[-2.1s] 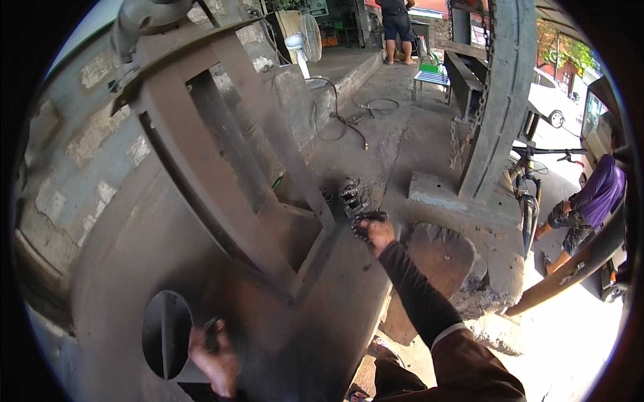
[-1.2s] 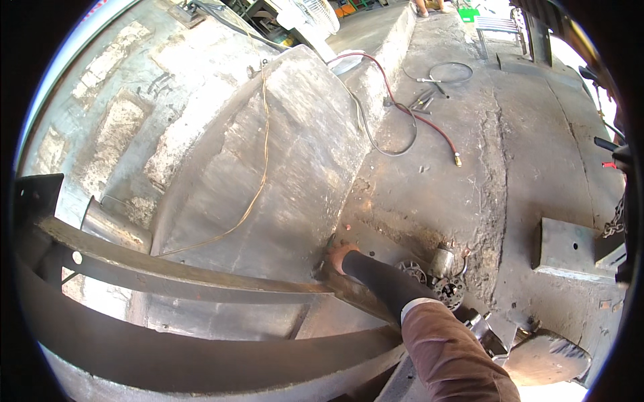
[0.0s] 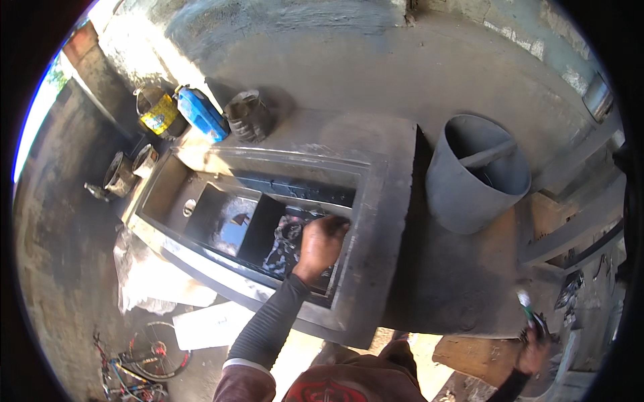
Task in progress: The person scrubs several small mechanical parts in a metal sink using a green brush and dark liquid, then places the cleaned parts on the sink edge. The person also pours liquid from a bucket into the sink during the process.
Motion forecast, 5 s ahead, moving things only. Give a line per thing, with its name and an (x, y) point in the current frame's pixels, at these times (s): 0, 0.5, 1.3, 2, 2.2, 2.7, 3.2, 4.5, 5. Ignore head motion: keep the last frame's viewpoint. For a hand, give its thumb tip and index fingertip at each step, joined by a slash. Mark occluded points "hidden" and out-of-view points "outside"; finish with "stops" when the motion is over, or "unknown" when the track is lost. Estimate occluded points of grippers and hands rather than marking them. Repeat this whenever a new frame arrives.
green brush: (527, 310) hidden hidden hidden hidden (323, 233) (300, 220) (301, 225) (314, 230)
small dark round metal part: (342, 229) (293, 231) (301, 222) (301, 244) (294, 236) (294, 236) (283, 237) (278, 232) (278, 232)
left hand: (345, 228)/(346, 225) (287, 225)/(290, 224) (305, 222)/(314, 225) (301, 237)/(304, 236) (295, 240)/(296, 226) (294, 246)/(296, 227) (285, 250)/(294, 229) (275, 247)/(286, 226) (272, 247)/(285, 222)
right hand: (531, 323)/(534, 314) (307, 245)/(313, 231) (304, 222)/(303, 224) (310, 238)/(313, 242) (310, 258)/(319, 260) (319, 243)/(326, 244) (293, 235)/(299, 234) (286, 233)/(290, 232) (295, 236)/(298, 239)

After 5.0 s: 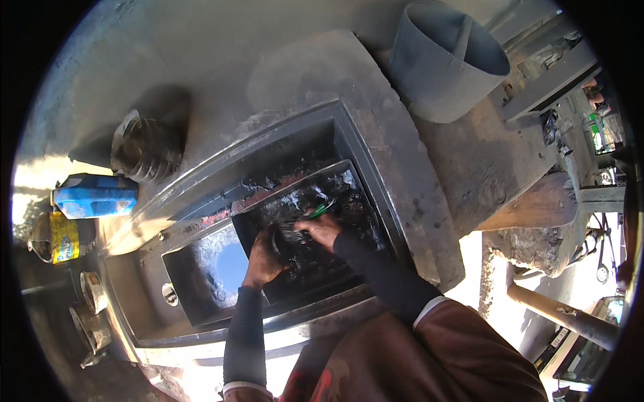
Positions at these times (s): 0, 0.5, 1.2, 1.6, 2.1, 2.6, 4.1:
gray bucket with crossbar handle: (448, 61) (448, 61) (448, 61) (448, 61) (448, 61) (443, 59) (484, 23)
green brush: (318, 211) (296, 231) (292, 247) (310, 219) (314, 219) hidden (328, 207)
small dark round metal part: (281, 242) (277, 240) (272, 246) (277, 244) (283, 244) hidden (335, 251)
left hand: (289, 261)/(278, 226) (286, 265)/(274, 226) (281, 267)/(274, 234) (280, 256)/(275, 232) (287, 247)/(284, 235) (284, 250)/(286, 241) (306, 99)/(327, 101)
right hand: (298, 230)/(300, 229) (291, 236)/(295, 229) (295, 231)/(296, 231) (295, 240)/(293, 239) (304, 229)/(316, 223) (454, 32)/(463, 40) unknown

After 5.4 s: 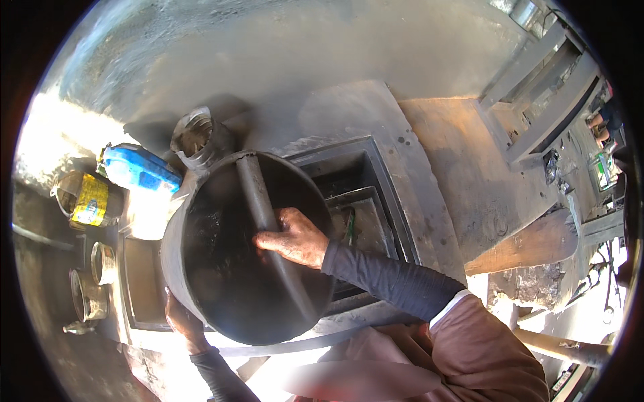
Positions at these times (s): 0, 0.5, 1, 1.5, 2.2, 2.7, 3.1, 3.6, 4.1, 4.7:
left hand: (175, 291)/(177, 281) (173, 288)/(176, 279) (164, 281)/(172, 273) (159, 278)/(168, 269) (155, 273)/(154, 260) (154, 274)/(156, 262) (157, 275)/(154, 262) (167, 276)/(155, 261) (159, 274)/(153, 259) (177, 278)/(157, 260)
right hand: (256, 239)/(263, 241) (270, 243)/(273, 237) (274, 239)/(278, 232) (275, 241)/(277, 229) (294, 221)/(293, 219) (315, 215)/(318, 210) (309, 220)/(321, 211) (308, 224)/(324, 216) stops

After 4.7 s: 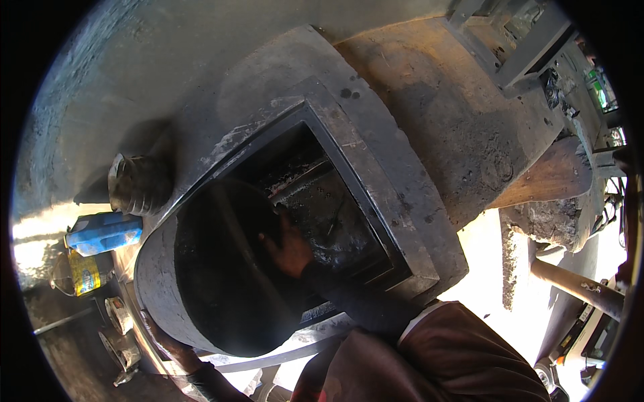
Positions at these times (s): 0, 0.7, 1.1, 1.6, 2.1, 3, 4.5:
left hand: (167, 324)/(147, 312) (151, 321)/(145, 308) (168, 324)/(144, 309) (157, 321)/(145, 306) (164, 330)/(142, 311) stops

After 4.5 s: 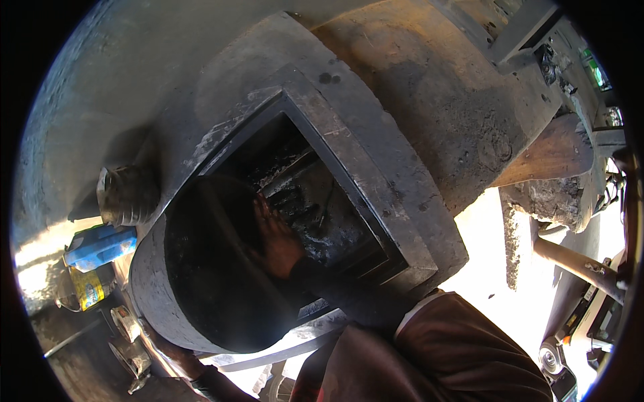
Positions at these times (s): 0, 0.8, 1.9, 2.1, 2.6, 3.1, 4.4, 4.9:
left hand: (162, 334)/(142, 315) (153, 328)/(143, 311) (147, 327)/(141, 310) (144, 325)/(143, 310) (147, 327)/(141, 311) (148, 327)/(142, 311) (140, 324)/(142, 307) (162, 334)/(145, 320)

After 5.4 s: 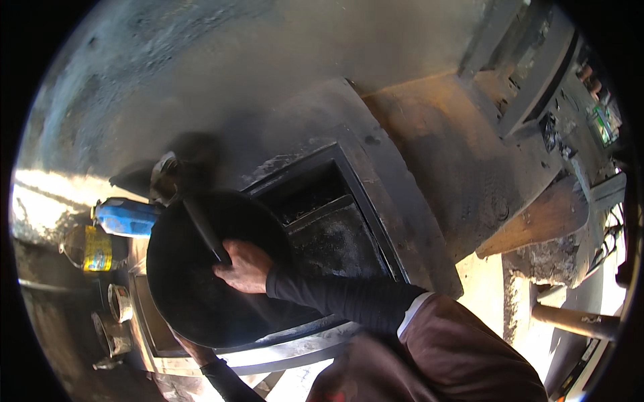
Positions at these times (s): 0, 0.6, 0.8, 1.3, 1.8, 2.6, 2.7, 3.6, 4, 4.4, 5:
gray bucket with crossbar handle: (221, 269) (347, 126) (424, 76) (436, 108) stops
green brush: (351, 244) (351, 244) (351, 244) (351, 244) (345, 245) (337, 246) (330, 242) (325, 247) (325, 247) (345, 232) (337, 232)
small dark round metal part: hidden (306, 280) (306, 264) (333, 255) (318, 266) (312, 261) (315, 259) (301, 269) (308, 268) stops
left hand: (180, 319)/(171, 306) (275, 247)/(284, 236) (314, 259)/(296, 250) (331, 261)/(329, 261) (332, 273)/(326, 263) (318, 265)/(315, 249) (307, 254)/(316, 248) (302, 257)/(301, 248) (311, 259)/(310, 250) (319, 260)/(315, 250) (324, 270)/(315, 252)
right hand: (225, 277)/(228, 266) (354, 79)/(343, 68) (434, 44)/(427, 38) (457, 91)/(451, 88) (349, 228)/(352, 223) (323, 265)/(328, 259) (319, 259)/(323, 254) (316, 254)/(323, 253) (316, 255)/(320, 249) (336, 237)/(341, 234) (326, 250)/(333, 244)

